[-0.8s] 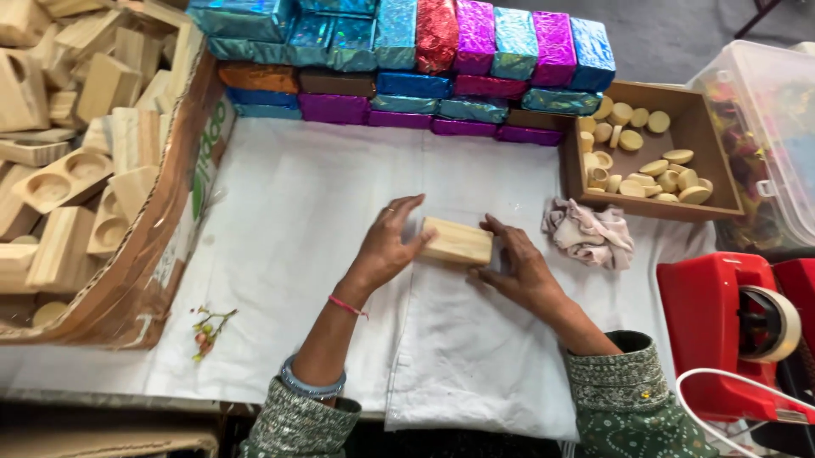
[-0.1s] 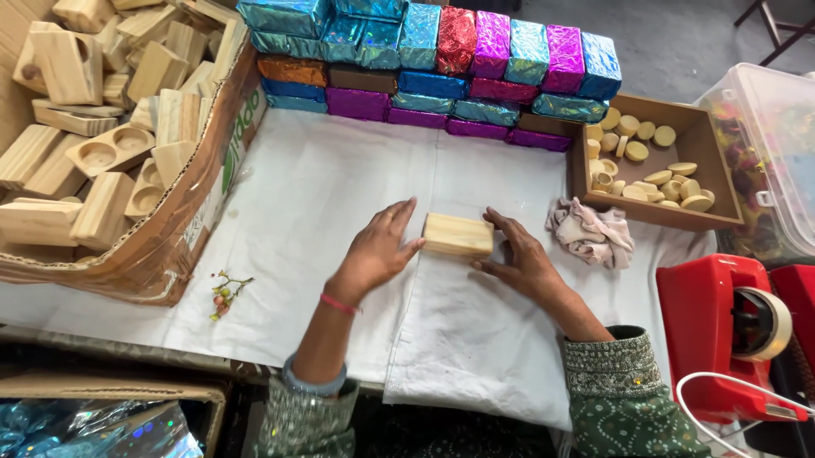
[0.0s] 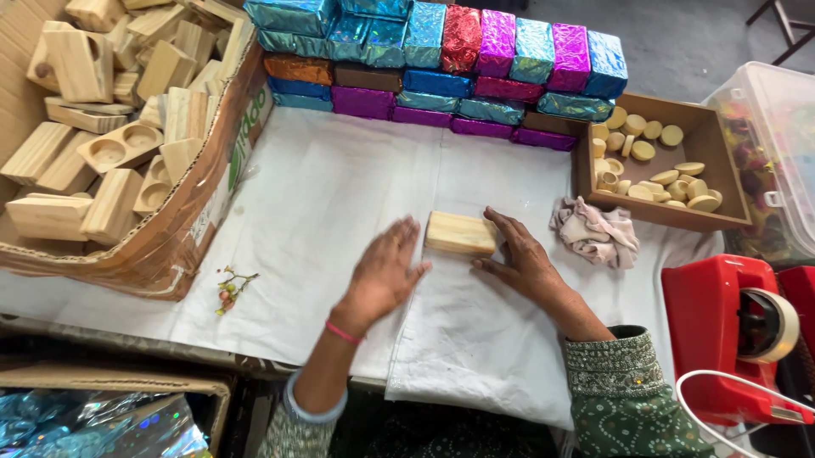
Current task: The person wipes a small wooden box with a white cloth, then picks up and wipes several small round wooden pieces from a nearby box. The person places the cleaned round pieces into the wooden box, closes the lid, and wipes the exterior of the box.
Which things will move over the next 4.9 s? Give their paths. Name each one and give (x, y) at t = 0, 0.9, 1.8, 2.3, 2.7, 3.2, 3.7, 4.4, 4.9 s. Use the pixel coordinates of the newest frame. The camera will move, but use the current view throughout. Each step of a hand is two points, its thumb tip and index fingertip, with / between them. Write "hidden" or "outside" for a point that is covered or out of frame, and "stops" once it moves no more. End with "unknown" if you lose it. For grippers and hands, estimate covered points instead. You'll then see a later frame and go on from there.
small light wooden box: (461, 235) (461, 235) (388, 195) (302, 225) (354, 241) (360, 251) (359, 252) (431, 326) (431, 333)
crumpled pinkish-white wiping cloth: (595, 233) (595, 233) (519, 198) (371, 209) (442, 352) (631, 447) (460, 413) (537, 188) (513, 193)
white table cover sheet: (525, 312) (525, 312) (525, 312) (525, 312) (525, 312) (545, 291) (518, 297) (510, 286) (510, 286)
left hand: (429, 259)/(413, 219) (395, 350)/(387, 314) (394, 233)/(373, 185) (318, 251)/(274, 213) (363, 268)/(337, 233) (368, 274)/(342, 240) (366, 274)/(340, 238) (425, 354)/(430, 301) (420, 357)/(430, 309)
right hand: (477, 265)/(488, 210) (463, 269)/(469, 208) (526, 210)/(518, 182) (375, 216)/(355, 201) (490, 345)/(461, 351) (654, 432)/(648, 407) (430, 406)/(424, 385) (554, 154)/(560, 158) (514, 203)/(514, 183)

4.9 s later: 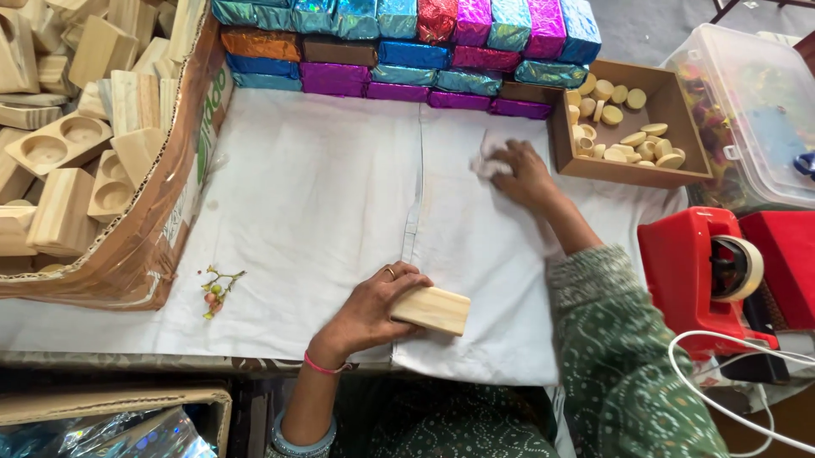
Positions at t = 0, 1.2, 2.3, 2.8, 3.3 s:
small light wooden box: (430, 309) (428, 310) (418, 210) (411, 210) (418, 206)
crumpled pinkish-white wiping cloth: (494, 163) (409, 181) (497, 211) (504, 210) (508, 187)
left hand: (423, 334)/(429, 285) (415, 333)/(426, 285) (418, 237)/(409, 188) (405, 235)/(395, 176) (409, 225)/(392, 160)
right hand: (497, 173)/(495, 152) (422, 195)/(410, 172) (502, 204)/(488, 188) (512, 206)/(500, 190) (491, 203)/(498, 173)

